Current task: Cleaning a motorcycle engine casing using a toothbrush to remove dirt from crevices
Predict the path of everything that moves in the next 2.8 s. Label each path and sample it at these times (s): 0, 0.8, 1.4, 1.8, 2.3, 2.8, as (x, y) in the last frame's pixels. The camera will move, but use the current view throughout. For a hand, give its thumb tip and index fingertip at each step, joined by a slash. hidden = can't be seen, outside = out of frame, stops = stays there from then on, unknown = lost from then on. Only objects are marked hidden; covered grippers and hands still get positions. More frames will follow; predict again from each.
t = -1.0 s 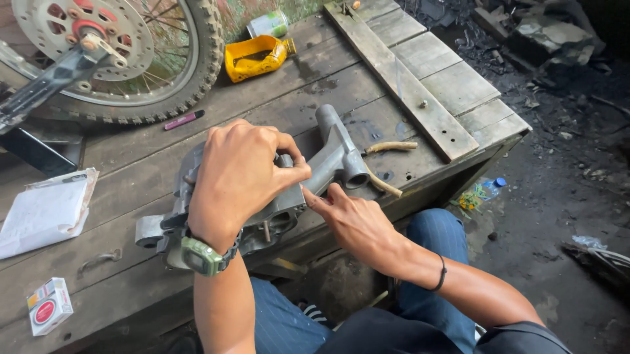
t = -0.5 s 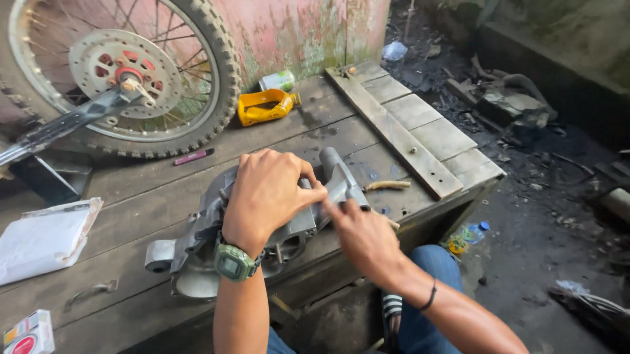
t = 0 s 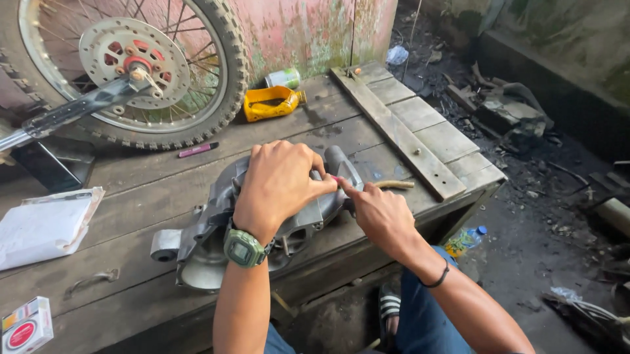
left hand: (330, 177)/(324, 179) (341, 188)/(330, 189) (337, 186)/(324, 193) (333, 192)/(318, 202) (334, 189)/(325, 192) (340, 195)/(321, 201)
right hand: (365, 205)/(343, 187) (371, 208)/(337, 179) (371, 203)/(344, 177) (360, 223)/(342, 215) (367, 204)/(348, 185) (348, 218)/(346, 220)

